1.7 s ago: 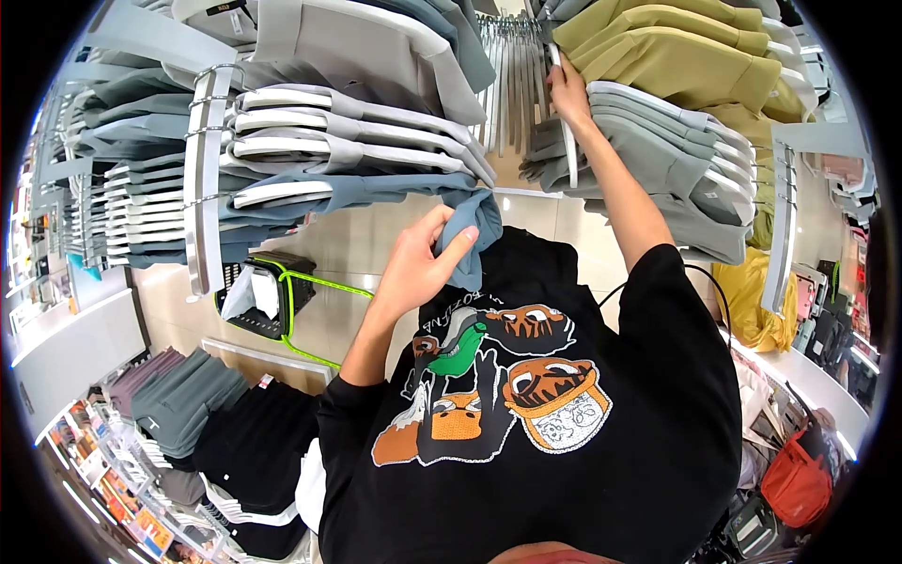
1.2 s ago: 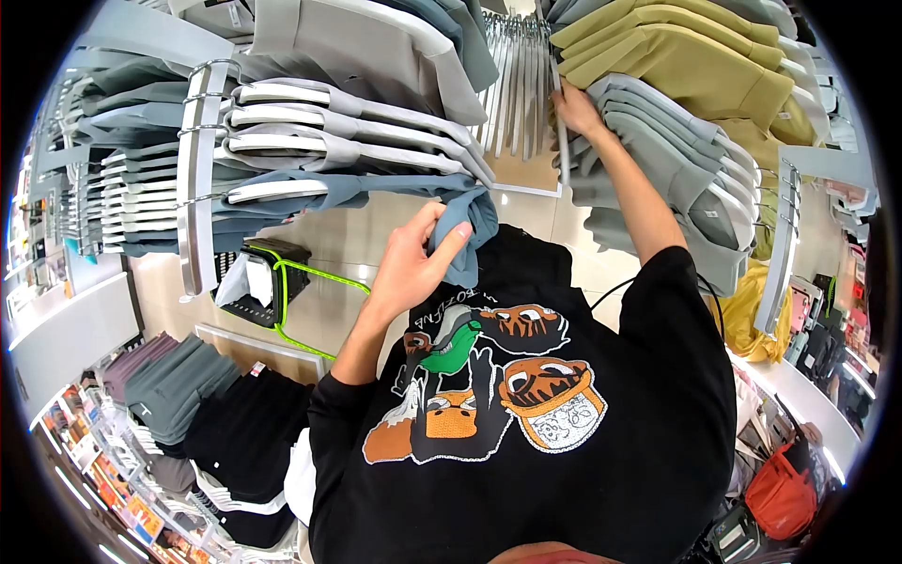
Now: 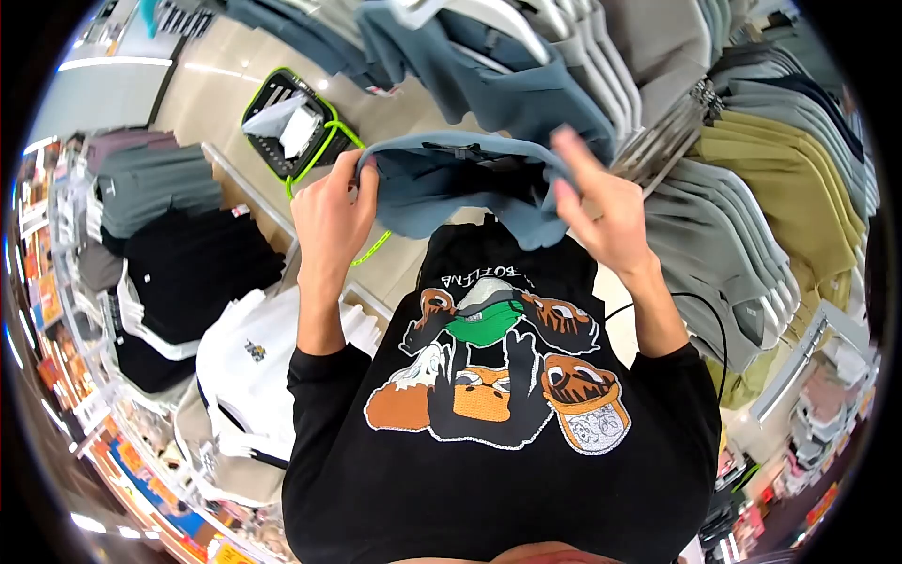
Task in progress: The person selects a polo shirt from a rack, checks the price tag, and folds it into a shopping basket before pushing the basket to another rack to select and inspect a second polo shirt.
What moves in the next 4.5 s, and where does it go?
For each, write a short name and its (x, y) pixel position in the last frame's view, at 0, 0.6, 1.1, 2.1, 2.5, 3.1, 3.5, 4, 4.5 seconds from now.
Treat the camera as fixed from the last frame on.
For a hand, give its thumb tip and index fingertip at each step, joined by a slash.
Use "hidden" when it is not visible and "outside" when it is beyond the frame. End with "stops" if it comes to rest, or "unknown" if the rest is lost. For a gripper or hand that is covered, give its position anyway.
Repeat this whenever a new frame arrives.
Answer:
blue polo shirt: (465, 183) (342, 247) (256, 301) (215, 322) (217, 388) (216, 390) (222, 383) (221, 344) (210, 345)
left hand: (378, 166)/(373, 152) (271, 262)/(271, 245) (218, 304)/(210, 302) (185, 326)/(180, 327) (206, 385)/(209, 389) (212, 397)/(203, 385) (212, 390)/(200, 379) (241, 354)/(233, 349) (238, 370)/(237, 379)
right hand: (554, 188)/(551, 134) (415, 203)/(406, 198) (283, 270)/(283, 240) (194, 288)/(197, 267) (219, 388)/(216, 375) (257, 403)/(210, 385) (218, 387)/(214, 367) (182, 358)/(183, 343) (167, 328)/(166, 308)

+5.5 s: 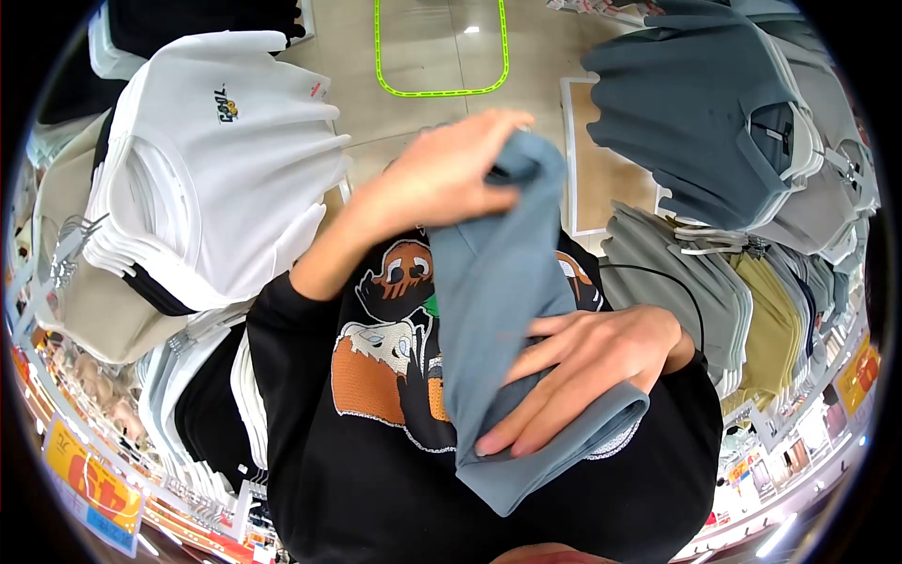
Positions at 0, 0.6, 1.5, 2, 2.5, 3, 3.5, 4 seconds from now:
blue polo shirt: (507, 310) (591, 159) (495, 312) (534, 176) (551, 216) (601, 238) (658, 155) (668, 97)
left hand: (500, 181)/(522, 122) (493, 275)/(505, 256) (384, 462)/(414, 445) (412, 70)/(435, 78) (444, 131)/(440, 121) (499, 246)/(537, 217) (568, 194)/(561, 173) (599, 121)/(576, 89)
right hand: (614, 451)/(526, 444) (677, 32)/(656, 24) (518, 270)/(468, 244) (531, 323)/(510, 300) (538, 304)/(519, 298) (587, 294)/(569, 279) (668, 136)/(641, 129) (688, 78)/(641, 61)

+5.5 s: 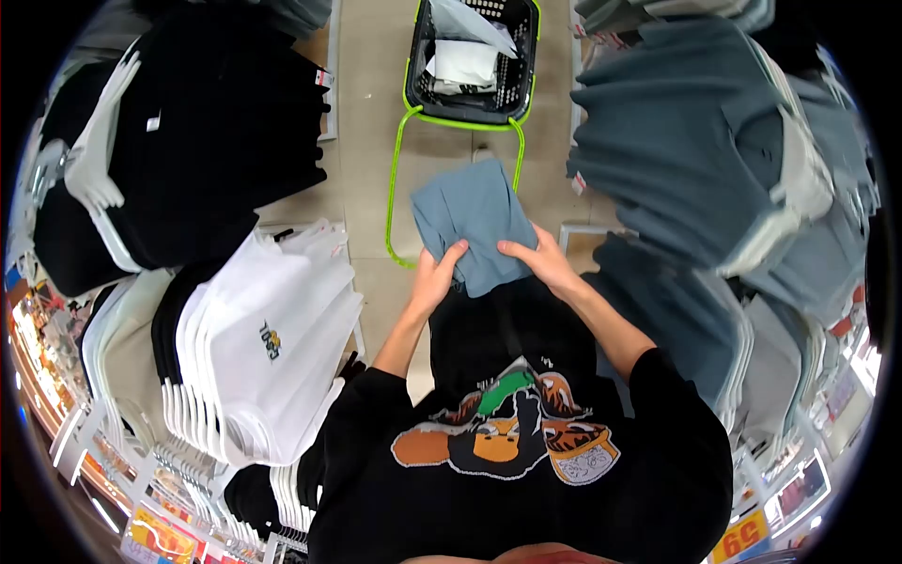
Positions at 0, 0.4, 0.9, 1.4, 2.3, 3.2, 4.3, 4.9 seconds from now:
blue polo shirt: (474, 226) (475, 116) (459, 52) (463, 56) (473, 17) stops
black shopping basket with green handle: (472, 59) (472, 59) (472, 59) (472, 59) (474, 63) (483, 167) (466, 92) (465, 18)
left hand: (462, 242)/(459, 228) (468, 122)/(467, 125) (456, 61)/(448, 62) (467, 91)/(470, 93) (450, 293)/(445, 283) (462, 367)/(461, 353) (435, 300)/(423, 285) (411, 196)/(400, 184)
right hand: (501, 244)/(500, 223) (496, 122)/(495, 114) (477, 52)/(474, 44) (485, 58)/(494, 41) (460, 282)/(467, 278) (471, 371)/(490, 356) (472, 307)/(492, 294) (458, 206)/(492, 198)

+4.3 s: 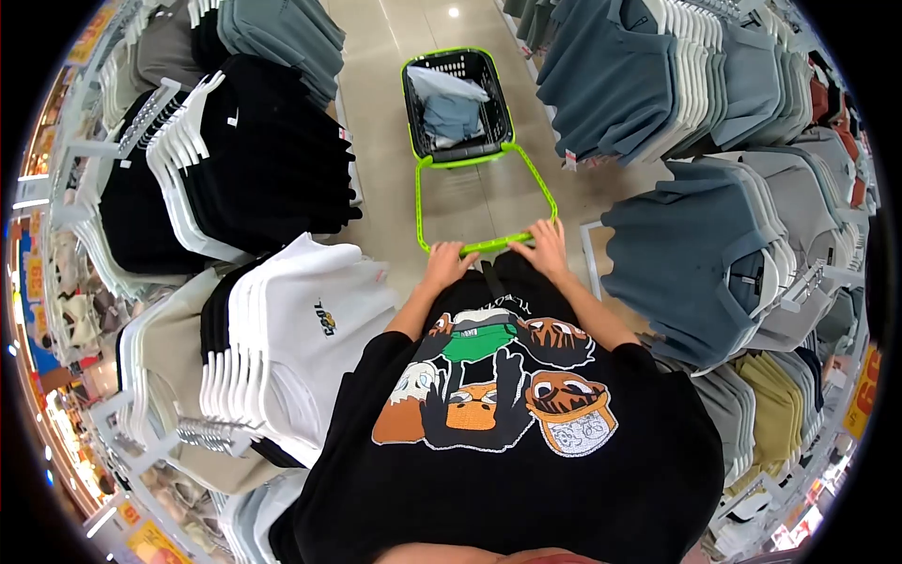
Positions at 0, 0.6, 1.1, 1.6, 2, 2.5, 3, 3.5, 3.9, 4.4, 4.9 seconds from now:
black shopping basket with green handle: (457, 106) (429, 34) outside outside outside outside outside outside outside outside outside
left hand: (478, 259)/(464, 253) (437, 167)/(426, 168) (407, 69)/(403, 85) (392, 82)/(393, 95) (392, 90)/(393, 101) (425, 83)/(422, 97) (430, 54)/(428, 70) (429, 3)/(427, 16) outside/(421, 2) outside outside
right hand: (511, 247)/(525, 234) (474, 164)/(497, 155) (454, 74)/(480, 78) (446, 86)/(466, 81) (440, 91)/(463, 93) (463, 71)/(489, 75) (465, 42)/(486, 41) outside outside outside outside

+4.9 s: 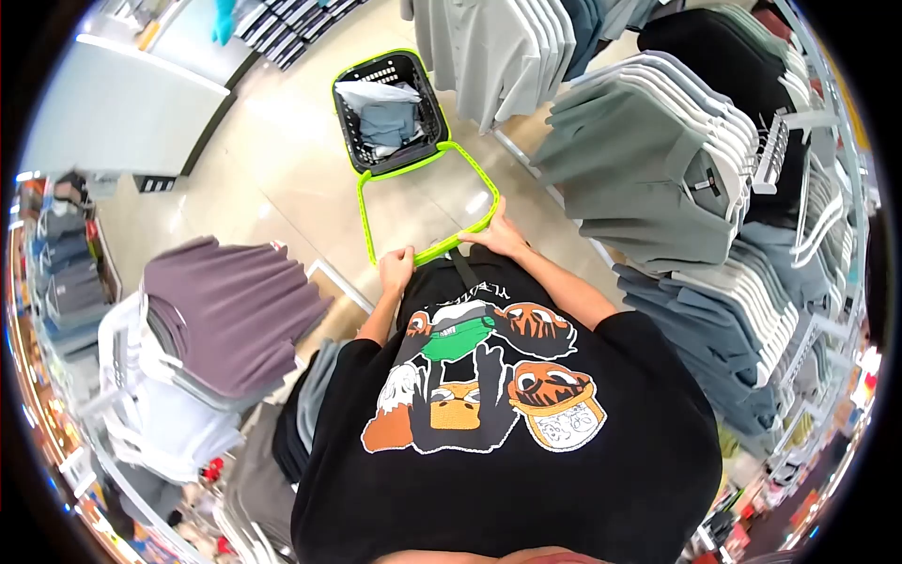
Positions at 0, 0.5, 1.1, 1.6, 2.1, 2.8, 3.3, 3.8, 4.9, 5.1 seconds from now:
black shopping basket with green handle: (390, 113) (384, 94) (379, 75) (377, 72) (399, 106) (512, 193) (573, 231) (591, 238) stops
bunch of green and gray polo shirts on hangers: (655, 158) (655, 158) (655, 158) (655, 158) (655, 158) (655, 158) (655, 158) (655, 158) (636, 164) (631, 172)
slate gray polo shirt: hidden hidden hidden hidden hidden hidden hidden (755, 198) (712, 214) (715, 222)
left hand: (410, 247)/(412, 257) (398, 218)/(401, 229) (394, 206)/(393, 216) (379, 191)/(377, 204) (427, 220)/(419, 231) (576, 270)/(562, 265) (609, 285)/(593, 293) (693, 279)/(692, 272) (709, 274)/(720, 262) (708, 269)/(719, 258)
right hand: (461, 237)/(497, 198) (443, 207)/(488, 162) (443, 188)/(482, 153) (445, 157)/(460, 147) (489, 196)/(488, 196) (577, 250)/(572, 258) (627, 270)/(614, 266) (748, 228)/(749, 217) (749, 206)/(752, 202) (748, 202)/(752, 195)

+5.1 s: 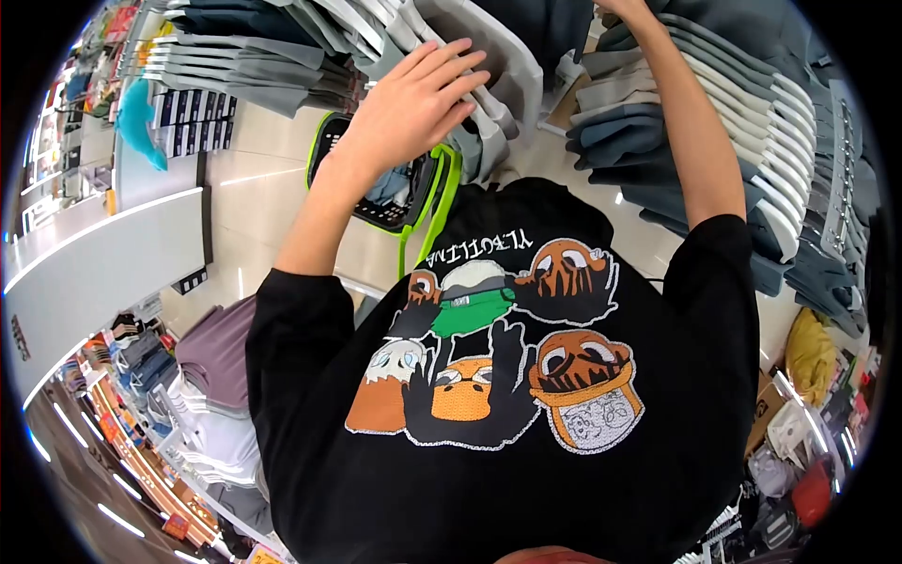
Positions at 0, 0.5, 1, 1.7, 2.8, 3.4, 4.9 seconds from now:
bunch of green and gray polo shirts on hangers: (420, 63) (409, 56) (418, 24) (398, 47) (411, 39) (412, 36) (407, 23)
slate gray polo shirt: (543, 31) (529, 3) outside (518, 0) (489, 23) outside outside
left hand: (470, 104)/(483, 74) (459, 100)/(479, 72) (525, 18)/outside (487, 59)/(495, 43) (497, 49)/(502, 30) (497, 48)/(501, 33) (494, 41)/outside
right hand: outside outside (530, 58)/(524, 31) outside outside outside outside

